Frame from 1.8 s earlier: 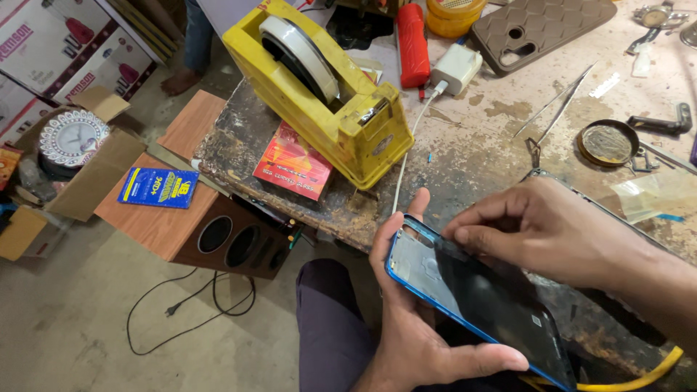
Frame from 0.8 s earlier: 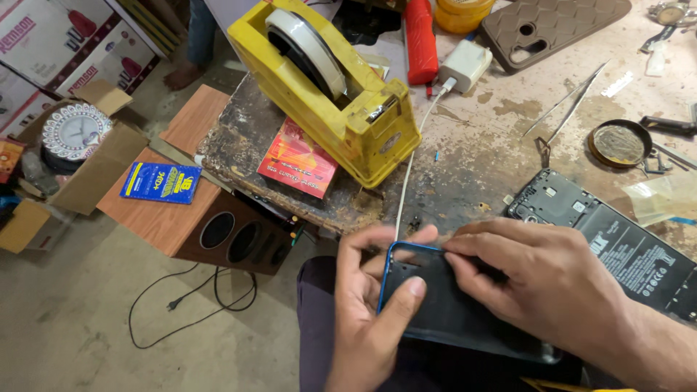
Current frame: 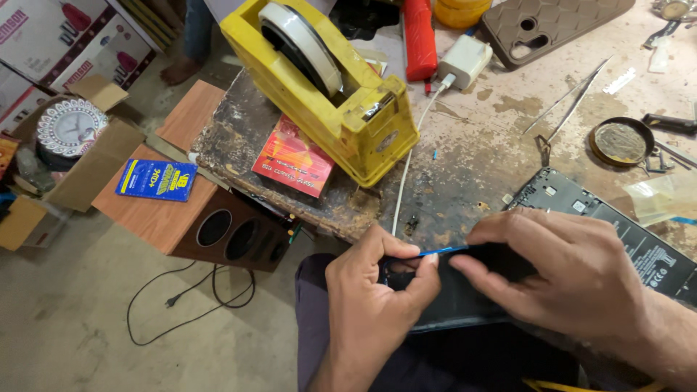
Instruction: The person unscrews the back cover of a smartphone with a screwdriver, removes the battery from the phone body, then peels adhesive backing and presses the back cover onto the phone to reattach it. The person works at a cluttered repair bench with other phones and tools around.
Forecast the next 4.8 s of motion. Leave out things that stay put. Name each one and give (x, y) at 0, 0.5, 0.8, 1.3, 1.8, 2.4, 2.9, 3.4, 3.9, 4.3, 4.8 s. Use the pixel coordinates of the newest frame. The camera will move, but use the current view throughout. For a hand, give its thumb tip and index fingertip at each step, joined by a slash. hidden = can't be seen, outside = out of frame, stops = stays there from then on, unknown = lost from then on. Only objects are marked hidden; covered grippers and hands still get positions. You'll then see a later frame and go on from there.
blue-edged phone back cover: (463, 292) (462, 295) (463, 299) (463, 302) (467, 305) (474, 303) (493, 295) (506, 291) (508, 290) (509, 291) (499, 299)
left hand: (432, 258)/(410, 254) (439, 265)/(428, 255) (442, 267)/(429, 257) (441, 271)/(428, 266) (457, 288)/(435, 296) (436, 267)/(434, 252) (434, 250)/(428, 246) (434, 251)/(426, 244) (433, 251)/(432, 242) (423, 254)/(437, 242) (434, 257)/(435, 243)
right hand: (465, 267)/(482, 238) (467, 267)/(465, 244) (470, 269)/(469, 251) (461, 272)/(466, 254) (469, 279)/(496, 271) (482, 271)/(479, 249) (480, 261)/(463, 237) (472, 254)/(455, 238) (471, 250)/(459, 235) (485, 256)/(476, 243) (476, 257)/(471, 239)

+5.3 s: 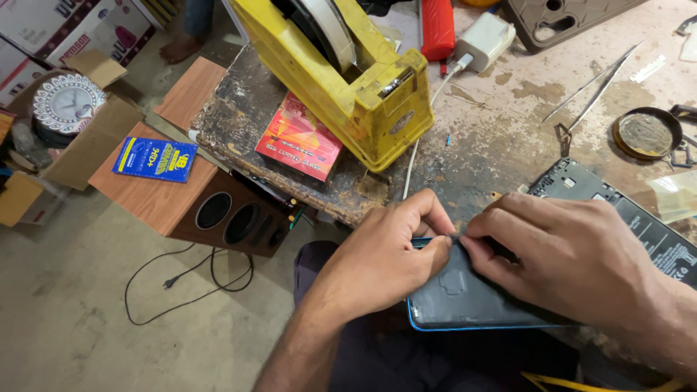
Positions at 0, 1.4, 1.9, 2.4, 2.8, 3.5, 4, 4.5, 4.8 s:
blue-edged phone back cover: (495, 292) (512, 285) (514, 286) (500, 288) (503, 284) (502, 283) (512, 281) (506, 285) (505, 284)
small strip of clear tape: (457, 231) (460, 181) (474, 186) stops
left hand: (448, 245)/(443, 229) (452, 249)/(436, 243) (451, 248)/(438, 240) (440, 241)/(438, 231) (435, 239)/(434, 228) (437, 240)/(436, 234) stops
right hand: (471, 253)/(478, 234) (467, 187)/(485, 169) (501, 225)/(489, 204) (477, 246)/(472, 227) (473, 241)/(467, 226) (474, 245)/(469, 227) (483, 243)/(473, 229) (481, 247)/(474, 227) (479, 246)/(474, 223)

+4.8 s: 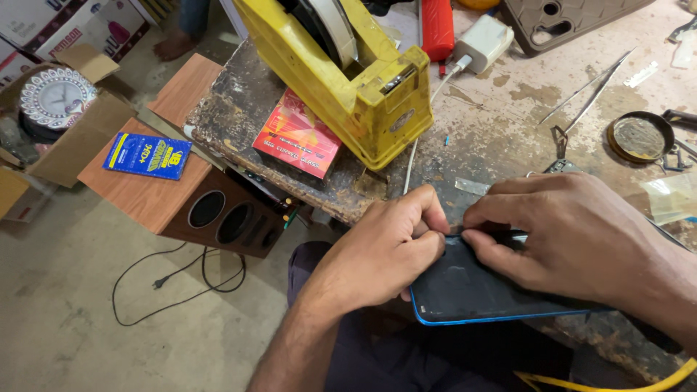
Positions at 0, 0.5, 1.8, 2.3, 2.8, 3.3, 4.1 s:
left hand: (436, 236)/(436, 232) (433, 240)/(434, 233) (446, 238)/(441, 227) (439, 237)/(442, 228) (444, 244)/(439, 230) (440, 249)/(437, 229) (446, 248)/(437, 231)

